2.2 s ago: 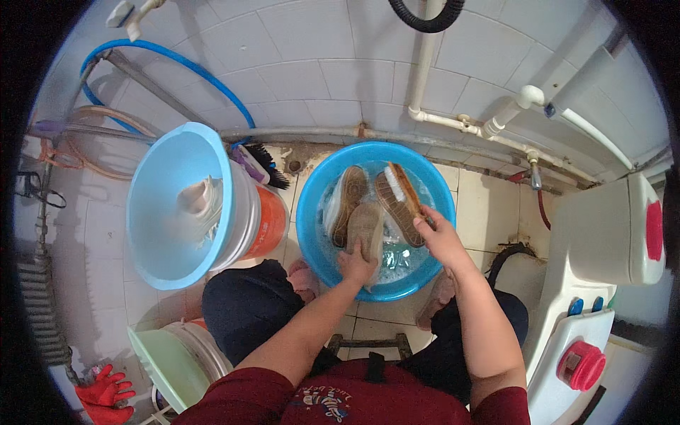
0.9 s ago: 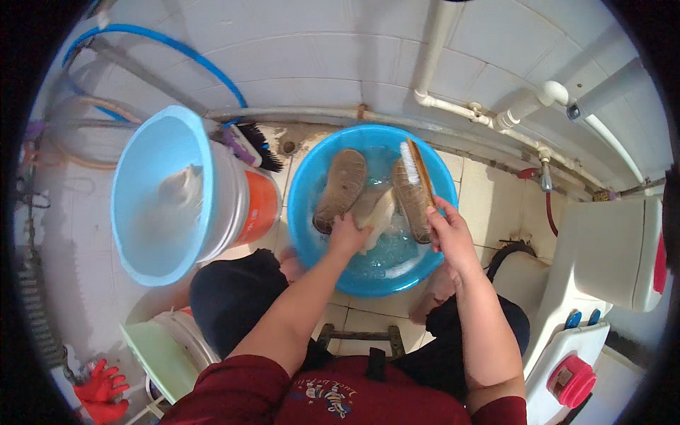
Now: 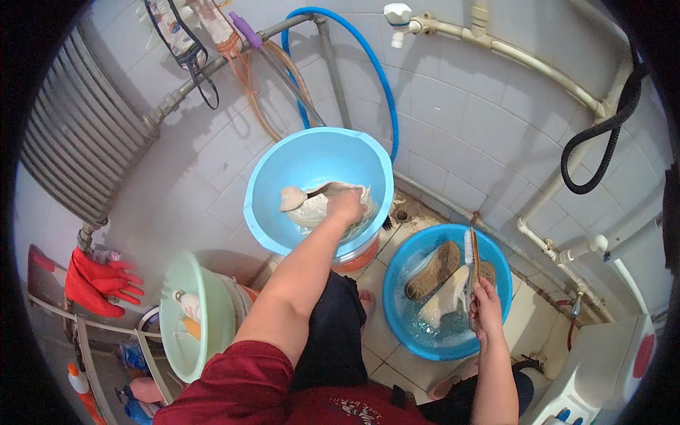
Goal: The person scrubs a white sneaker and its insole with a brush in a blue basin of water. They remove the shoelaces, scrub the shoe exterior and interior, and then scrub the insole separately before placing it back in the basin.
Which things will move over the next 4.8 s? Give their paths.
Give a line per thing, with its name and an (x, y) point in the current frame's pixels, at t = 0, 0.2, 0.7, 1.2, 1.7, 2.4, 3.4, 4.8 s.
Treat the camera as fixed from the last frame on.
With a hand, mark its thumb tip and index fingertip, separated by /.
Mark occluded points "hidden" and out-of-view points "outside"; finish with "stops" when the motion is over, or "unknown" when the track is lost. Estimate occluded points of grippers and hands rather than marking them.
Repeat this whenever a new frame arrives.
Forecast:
wooden scrub brush: (473, 255) (476, 254) (508, 267) (530, 271) (510, 268) (503, 271) (497, 278) (493, 286)
white sneaker: (446, 296) (446, 296) (446, 296) (446, 296) (446, 296) (446, 296) (447, 276) (441, 284)
white sneaker: (317, 202) (329, 178) (480, 228) (448, 315) (437, 324) (442, 326) (442, 319) (442, 319)
left hand: (364, 207)/(358, 198) (343, 170)/(337, 168) (457, 210)/(461, 194) (429, 308)/(431, 304) (418, 344)/(430, 320) (420, 324)/(432, 317) (429, 303)/(435, 281) (435, 301)/(420, 275)
right hand: (476, 284)/(475, 277) (481, 284)/(480, 276) (505, 294)/(504, 288) (525, 299)/(523, 291) (508, 296)/(508, 289) (504, 298)/(504, 295) (497, 306)/(498, 304) (484, 315)/(488, 305)

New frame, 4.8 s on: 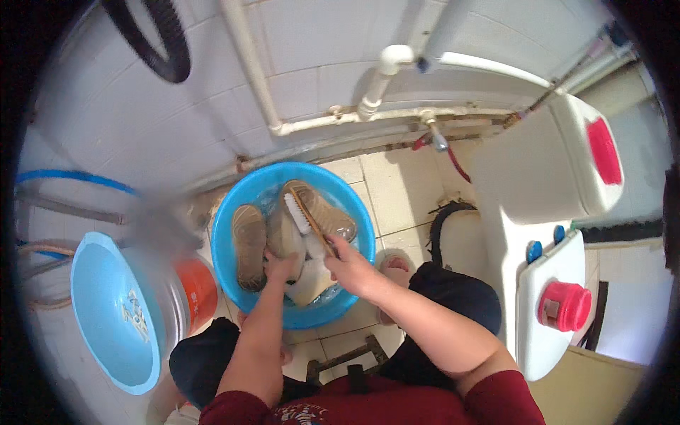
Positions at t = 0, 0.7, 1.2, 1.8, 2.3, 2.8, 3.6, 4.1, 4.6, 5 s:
wooden scrub brush: (306, 219) (286, 226) (225, 218) (198, 249) (230, 269) (269, 267) (215, 276) (257, 226) (231, 206) (250, 224)
white sneaker: (285, 239) (264, 285) (228, 321) (179, 270) (189, 272) (217, 264) (247, 258) (240, 266) (248, 273) (229, 268)
left hand: (295, 256)/(262, 249) (225, 287)/(247, 277) (198, 300)/(221, 277) (150, 258)/(178, 229) (170, 259)/(202, 232) (215, 256)/(210, 234) (257, 260)/(237, 234) (241, 270)/(246, 241) (219, 252)/(266, 237) (198, 246)/(228, 222)
right hand: (324, 258)/(325, 237) (287, 260)/(295, 225) (256, 296)/(244, 223) (264, 283)/(247, 248) (246, 298)/(241, 276) (295, 281)/(287, 257) (267, 302)/(244, 274) (299, 260)/(291, 227) (277, 247)/(267, 210) (286, 274)/(284, 242)

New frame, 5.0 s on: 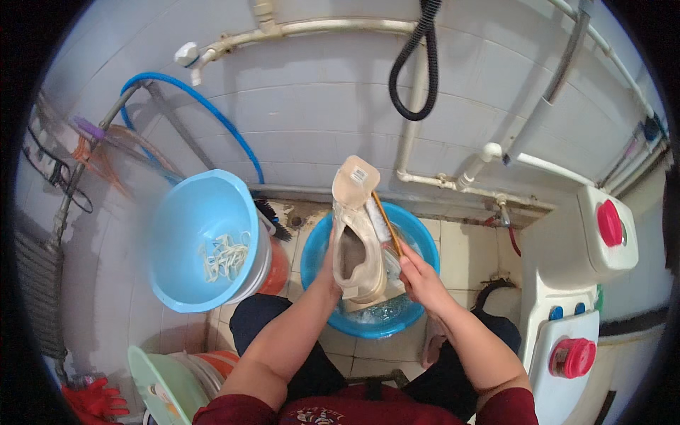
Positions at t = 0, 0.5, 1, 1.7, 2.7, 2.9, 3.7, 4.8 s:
wooden scrub brush: (384, 221) (418, 212) (443, 205) (376, 228) (391, 252) (386, 242) (377, 230) (452, 192)
white sneaker: (358, 242) (382, 253) (400, 230) (357, 231) (376, 236) (372, 237) (383, 249) (397, 241)
left hand: (337, 220)/(364, 216) (375, 246)/(372, 235) (373, 240)/(364, 226) (351, 233)/(357, 225) (353, 241)/(356, 239) (353, 238)/(358, 235) (364, 252)/(365, 244) (373, 243)/(376, 232)
right hand: (398, 259)/(397, 244) (406, 245)/(388, 246) (415, 241)/(413, 229) (402, 271)/(400, 241) (421, 282)/(415, 259) (406, 274)/(403, 251) (400, 267)/(396, 242) (434, 216)/(437, 212)

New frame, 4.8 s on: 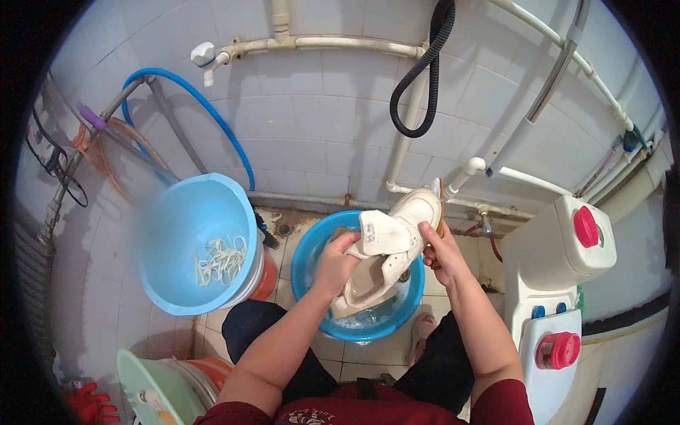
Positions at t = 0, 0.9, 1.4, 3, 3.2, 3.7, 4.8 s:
wooden scrub brush: (440, 202) (411, 189) (415, 186) (414, 189) (415, 189) (424, 183) (409, 175)
white sneaker: (389, 246) (378, 247) (389, 254) (399, 256) stops
left hand: (367, 248)/(370, 238) (345, 238)/(353, 231) (364, 246)/(359, 224) (379, 267)/(384, 250) (379, 265)/(382, 251) (361, 241)/(373, 253) (374, 253)/(396, 258)
right hand: (424, 223)/(425, 220) (406, 251)/(401, 235) (417, 252)/(401, 236) (421, 244)/(404, 237) (419, 244)/(405, 239) (433, 241)/(412, 229) (435, 216)/(398, 213)

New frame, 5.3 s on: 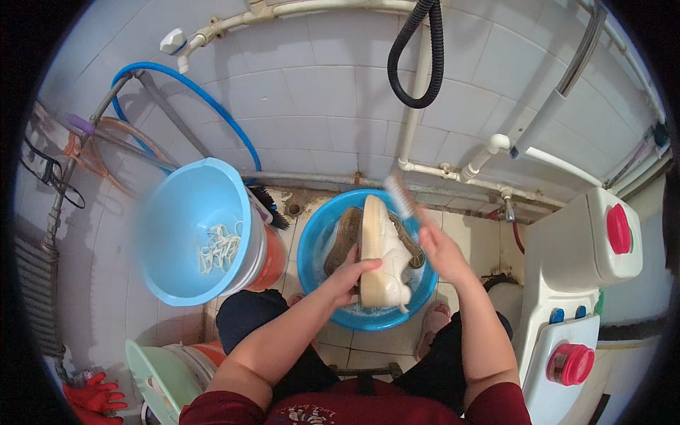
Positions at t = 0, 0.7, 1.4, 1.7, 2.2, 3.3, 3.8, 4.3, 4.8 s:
wooden scrub brush: (402, 200) (410, 201) (407, 193) (391, 206) (405, 196) (387, 222) (367, 242) (375, 253) (417, 192)
white sneaker: (384, 253) (389, 256) (374, 252) (362, 244) (377, 259) (374, 246) (358, 217) (356, 213) (351, 229)
left hand: (380, 261)/(369, 248) (370, 259)/(384, 259) (341, 241)/(377, 246) (331, 234)/(370, 242) (358, 250)/(378, 250) (361, 234)/(368, 232) (342, 216)/(340, 211) (337, 213)/(366, 204) (338, 237)/(383, 233)
right hand: (420, 231)/(420, 211) (422, 238)/(423, 213) (421, 232)/(422, 204) (409, 253)/(405, 222) (425, 233)/(422, 205) (406, 254)/(401, 228) (391, 283)/(383, 250) (398, 288)/(389, 261) (422, 246)/(429, 213)

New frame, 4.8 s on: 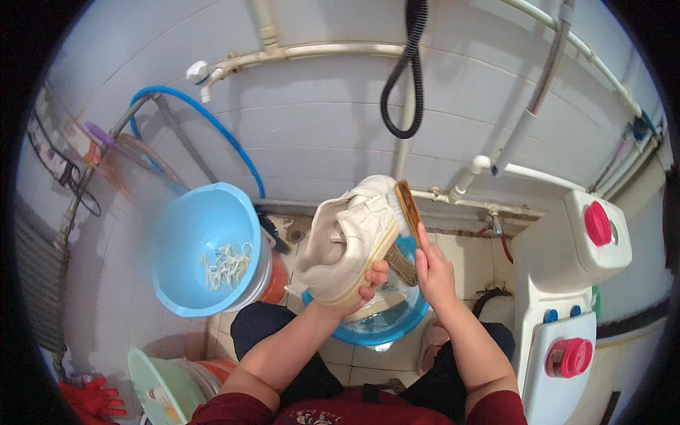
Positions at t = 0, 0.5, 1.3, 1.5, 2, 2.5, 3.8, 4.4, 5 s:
wooden scrub brush: (407, 210) (395, 192) (422, 212) (420, 207) (371, 245) (394, 233) (383, 222) (374, 271) (370, 271)
white sneaker: (351, 242) (372, 258) (381, 278) (377, 274) (368, 270) (369, 272) (369, 274) (324, 244) (329, 250)
left hand: (340, 249)/(378, 245) (354, 256)/(396, 266) (391, 266)/(386, 248) (383, 260)/(372, 249) (365, 250)/(368, 242) (368, 253)/(364, 246) (370, 257)/(363, 243) (308, 223)/(324, 221) (317, 237)/(334, 234)
right hand: (414, 257)/(417, 227) (412, 241)/(402, 241) (404, 255)/(418, 226) (410, 253)/(427, 220) (392, 277)/(383, 252) (416, 265)/(413, 240) (402, 262)/(400, 232) (397, 301)/(389, 275) (396, 303)/(388, 274)

